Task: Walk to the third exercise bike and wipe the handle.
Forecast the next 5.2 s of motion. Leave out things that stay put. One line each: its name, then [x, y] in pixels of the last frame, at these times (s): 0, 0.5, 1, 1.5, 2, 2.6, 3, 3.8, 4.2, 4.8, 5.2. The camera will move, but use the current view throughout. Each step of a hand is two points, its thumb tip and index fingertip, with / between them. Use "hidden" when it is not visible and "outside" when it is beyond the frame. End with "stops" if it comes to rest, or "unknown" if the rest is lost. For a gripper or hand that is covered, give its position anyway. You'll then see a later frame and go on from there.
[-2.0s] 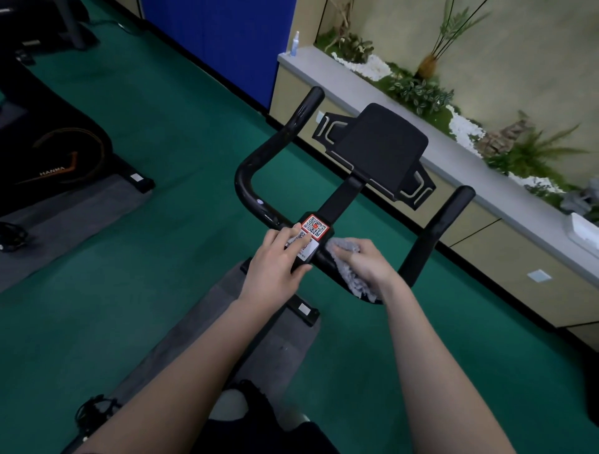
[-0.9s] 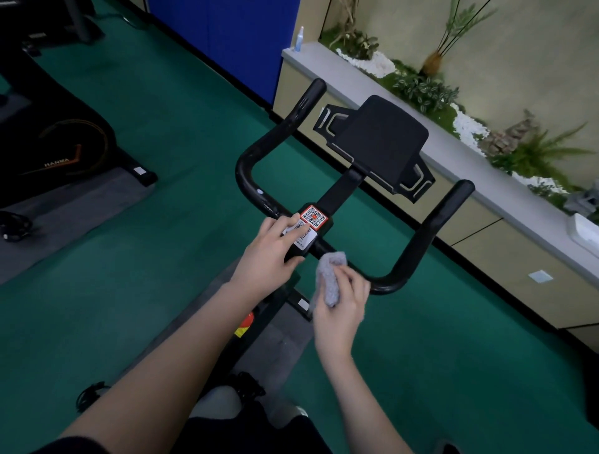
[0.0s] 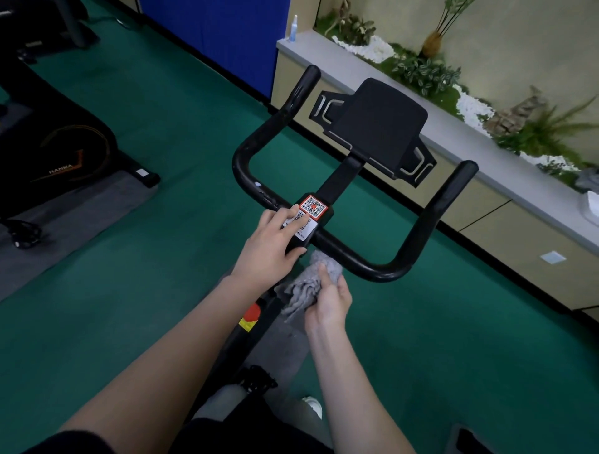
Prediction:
gray cleaning cloth: [307, 284] [299, 278] [317, 286] [341, 296] [357, 295] [388, 285] [397, 275] [394, 267] [402, 252] [403, 254] [406, 260]
left hand: [302, 250]/[302, 217] [302, 249]/[302, 217] [301, 248]/[301, 216] [300, 249]/[302, 217] [306, 248]/[303, 215] [343, 259]/[330, 236] stops
right hand: [315, 266]/[316, 262] [306, 259]/[304, 256] [334, 269]/[337, 278] [365, 279]/[368, 289] [382, 279]/[386, 284] [389, 269]/[398, 268] [383, 270]/[389, 257] [369, 259]/[370, 254] [392, 246]/[393, 251] [396, 244]/[389, 252] [392, 247]/[390, 243]

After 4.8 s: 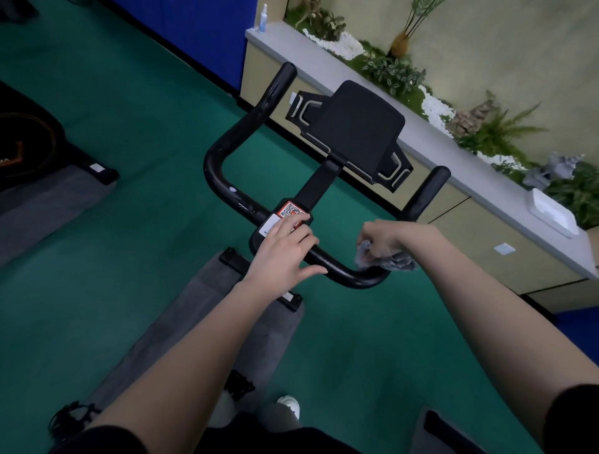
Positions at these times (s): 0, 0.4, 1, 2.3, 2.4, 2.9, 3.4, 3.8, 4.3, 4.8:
gray cleaning cloth: [382, 258] [385, 265] [370, 294] [378, 290] [386, 278] [391, 271] [405, 247] [409, 235] [407, 226] [403, 224]
left hand: [328, 269]/[312, 244] [328, 266]/[312, 244] [327, 265]/[311, 243] [325, 268]/[310, 243] [325, 268]/[310, 242] [384, 277]/[366, 258] [388, 270]/[373, 257] stops
right hand: [375, 249]/[368, 257] [371, 253]/[369, 248] [388, 275]/[388, 267] [385, 278]/[392, 266] [392, 268]/[398, 255] [409, 254]/[403, 245] [406, 244]/[410, 231] [406, 239]/[409, 222] [385, 229]/[382, 222] [378, 236]/[385, 238]

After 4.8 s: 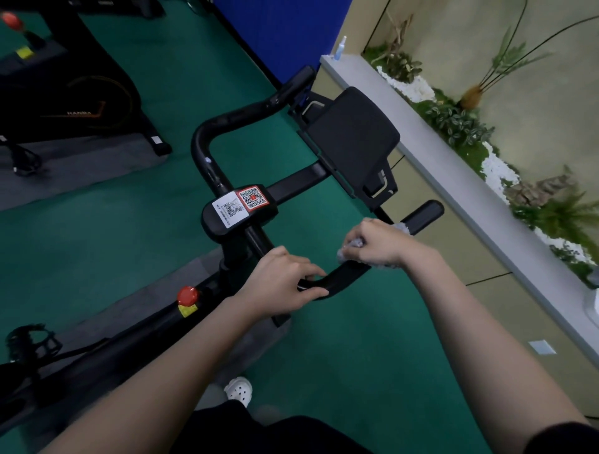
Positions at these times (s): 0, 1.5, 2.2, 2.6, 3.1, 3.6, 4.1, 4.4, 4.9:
gray cleaning cloth: [371, 248] [354, 292] [345, 297] [365, 279] [387, 258] [414, 237] [419, 223] [420, 225] [416, 213]
left hand: [331, 288]/[326, 274] [350, 283]/[349, 257] [347, 283]/[349, 255] [348, 280]/[350, 253] [362, 269]/[359, 240] [367, 268]/[366, 242] stops
right hand: [340, 253]/[347, 257] [368, 278]/[375, 265] [347, 287]/[345, 271] [367, 269]/[370, 258] [396, 246]/[391, 240] [409, 234]/[414, 233] [408, 230]/[417, 219] [407, 227]/[413, 214] [397, 214]/[393, 202]

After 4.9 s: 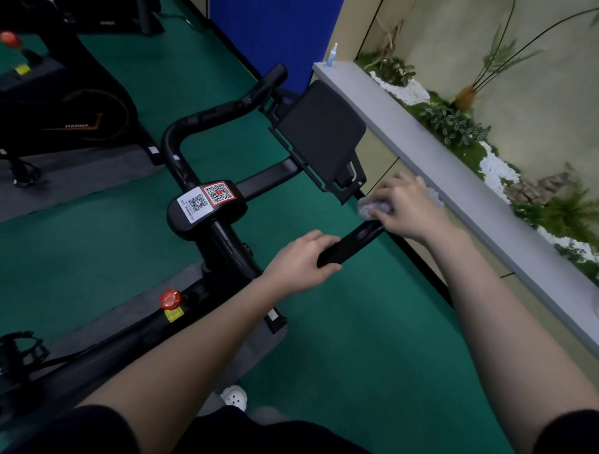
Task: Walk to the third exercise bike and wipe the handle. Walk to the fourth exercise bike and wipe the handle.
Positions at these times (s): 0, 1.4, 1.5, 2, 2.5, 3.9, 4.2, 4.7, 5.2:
gray cleaning cloth: [388, 204] [379, 246] [372, 253] [352, 274] [342, 301] outside outside [518, 355] [509, 255]
left hand: [341, 262]/[339, 235] [341, 261]/[341, 235] [341, 261]/[341, 236] [339, 262]/[339, 238] [337, 265]/[337, 237] [411, 443]/[414, 409] [414, 428]/[413, 395] [435, 307]/[428, 285] [442, 235]/[430, 221]
right hand: [368, 206]/[366, 194] [389, 223]/[384, 214] [378, 228]/[375, 220] [354, 250]/[351, 239] [346, 281]/[341, 270] outside outside [519, 341]/[518, 333] [505, 251]/[504, 246]

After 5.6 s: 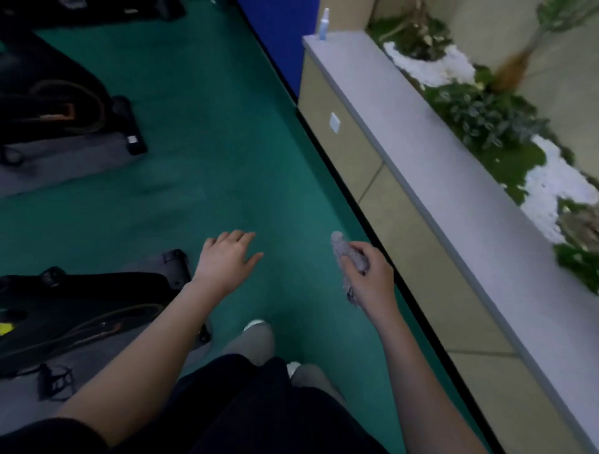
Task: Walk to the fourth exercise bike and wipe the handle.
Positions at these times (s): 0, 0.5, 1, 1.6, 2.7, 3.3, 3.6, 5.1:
gray cleaning cloth: [349, 262] [286, 124] [219, 55] outside outside outside outside outside
left hand: [261, 251]/[252, 230] [217, 146]/[205, 136] [168, 105]/[153, 103] [109, 53]/[91, 58] outside outside outside outside
right hand: [342, 257]/[344, 249] [279, 119]/[279, 112] [211, 51]/[209, 46] outside outside outside outside outside

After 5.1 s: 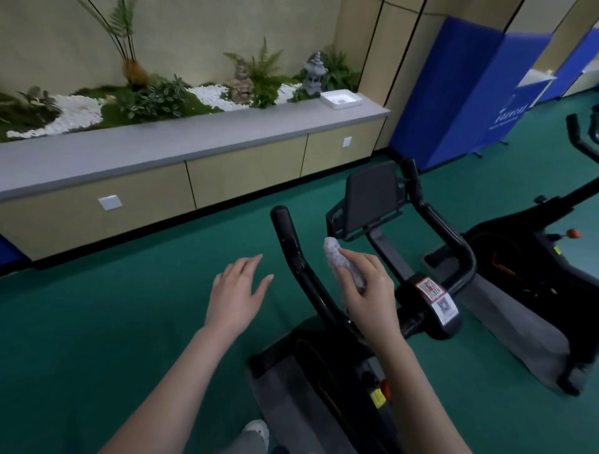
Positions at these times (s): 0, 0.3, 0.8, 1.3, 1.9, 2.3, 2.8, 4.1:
gray cleaning cloth: [343, 265] [312, 220] [278, 208] [298, 248] [305, 261] [312, 238] [296, 228] [291, 223]
left hand: [271, 274]/[258, 250] [273, 227]/[263, 214] [280, 225]/[273, 216] [279, 225]/[272, 214] [279, 223]/[272, 214] [283, 250]/[276, 242] [297, 267]/[290, 263] [296, 264]/[288, 260]
right hand: [340, 267]/[339, 250] [312, 225]/[308, 209] [274, 202]/[267, 201] [298, 231]/[291, 227] [304, 246]/[298, 248] [310, 240]/[308, 222] [284, 246]/[278, 244] [273, 239]/[277, 236]

